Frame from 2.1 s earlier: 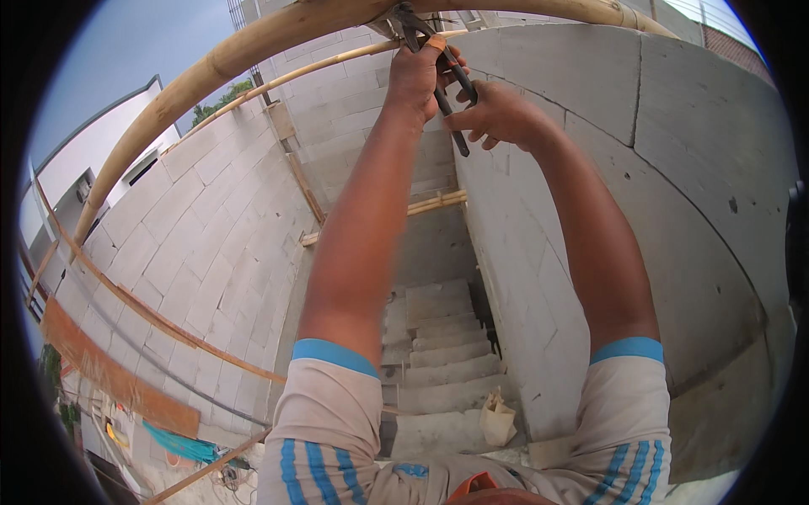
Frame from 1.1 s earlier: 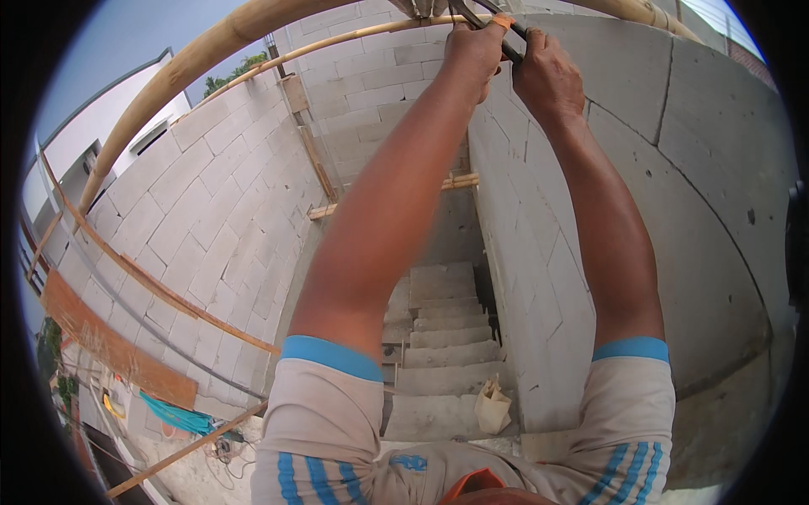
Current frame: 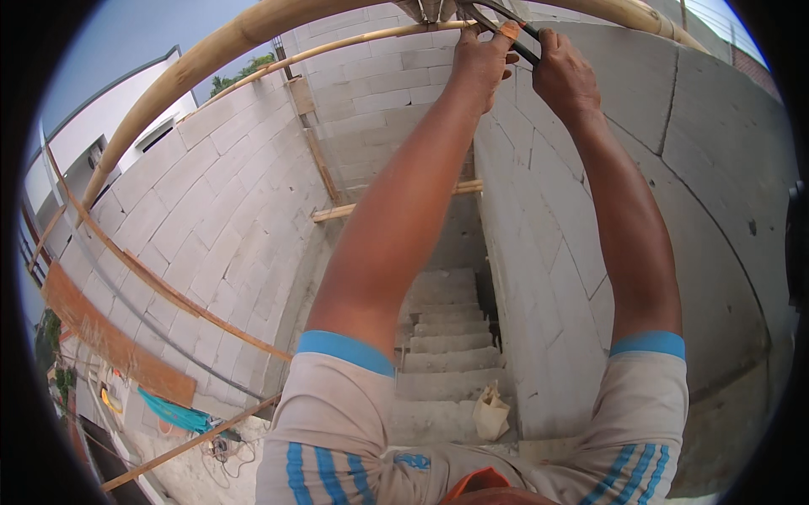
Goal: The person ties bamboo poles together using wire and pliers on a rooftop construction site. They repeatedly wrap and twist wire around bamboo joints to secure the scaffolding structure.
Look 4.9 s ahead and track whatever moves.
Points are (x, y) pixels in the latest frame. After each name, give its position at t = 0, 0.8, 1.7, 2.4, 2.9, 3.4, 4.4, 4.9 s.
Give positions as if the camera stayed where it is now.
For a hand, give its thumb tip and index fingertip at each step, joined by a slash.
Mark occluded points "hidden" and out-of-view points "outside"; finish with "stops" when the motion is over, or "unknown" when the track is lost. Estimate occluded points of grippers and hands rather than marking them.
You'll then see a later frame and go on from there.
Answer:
black-handled pincer pliers: (504, 27) (496, 34) (470, 65) (456, 81) (478, 428) outside outside outside
left hand: (509, 27)/(497, 34) (502, 16)/(497, 28) (355, 412)/(353, 409) (377, 436)/(373, 433) (328, 480)/(327, 481) (333, 464)/(333, 465) (483, 501)/(477, 502) (652, 472)/(641, 475)
right hand: (543, 57)/(543, 42) (511, 81)/(526, 60) (463, 98)/(459, 95) (459, 106)/(453, 94) (472, 445)/(471, 442) outside outside outside

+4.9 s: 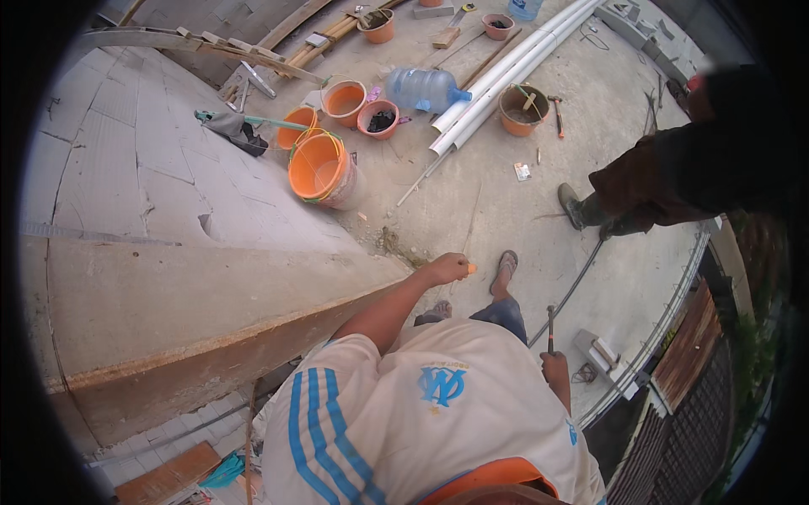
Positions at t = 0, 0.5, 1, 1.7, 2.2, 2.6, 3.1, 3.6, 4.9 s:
black-handled pincer pliers: (551, 333) (449, 164) (420, 204) (461, 194) (461, 185) (460, 191) (460, 199) (463, 203) (438, 208)
large clear blue water jug: (425, 90) (425, 90) (425, 90) (425, 90) (425, 88) (414, 68) (385, 102) (383, 99) (434, 42)
left hand: (472, 268)/(465, 274) (459, 158)/(461, 165) (425, 212)/(420, 218) (462, 192)/(457, 194) (461, 186)/(457, 185) (461, 189)/(455, 192) (461, 196)/(457, 199) (461, 200)/(458, 204) (442, 204)/(444, 215)
right hand: (543, 354)/(546, 358) (498, 195)/(496, 180) (581, 205)/(585, 213) (483, 106)/(488, 98) (470, 105)/(476, 102) (452, 65)/(459, 73) (436, 76)/(445, 81) (421, 72)/(433, 73) (483, 38)/(496, 41)

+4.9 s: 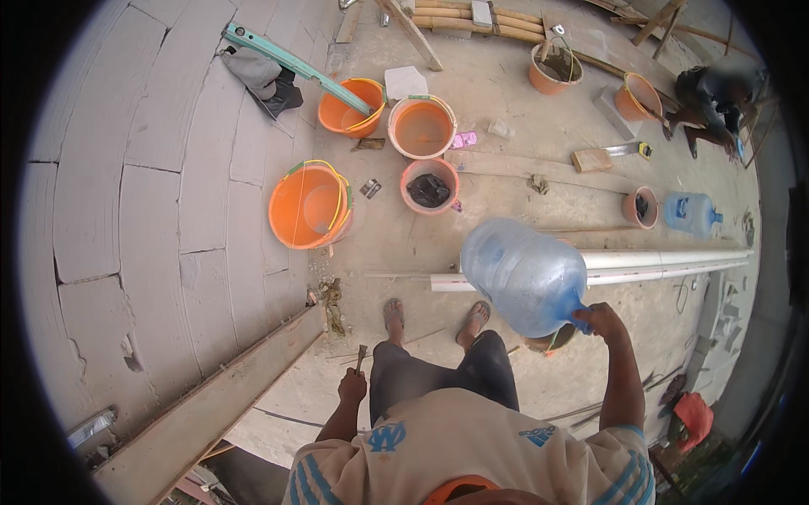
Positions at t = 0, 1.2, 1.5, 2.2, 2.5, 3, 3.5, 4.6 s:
black-handled pincer pliers: (358, 367) (348, 207) (372, 172) (406, 91) (417, 67) outside (436, 38) outside
large clear blue water jug: (526, 278) (574, 306) (611, 231) (651, 74) (624, 34) outside outside outside
left hand: (362, 370)/(357, 375) (357, 206)/(352, 215) (379, 180)/(372, 191) (430, 113)/(422, 124) (426, 68)/(421, 78) outside (448, 38)/(452, 42) outside
right hand: (576, 315)/(583, 323) (595, 345)/(592, 359) (611, 275)/(615, 291) (673, 111)/(683, 122) (657, 64)/(671, 79) outside outside outside

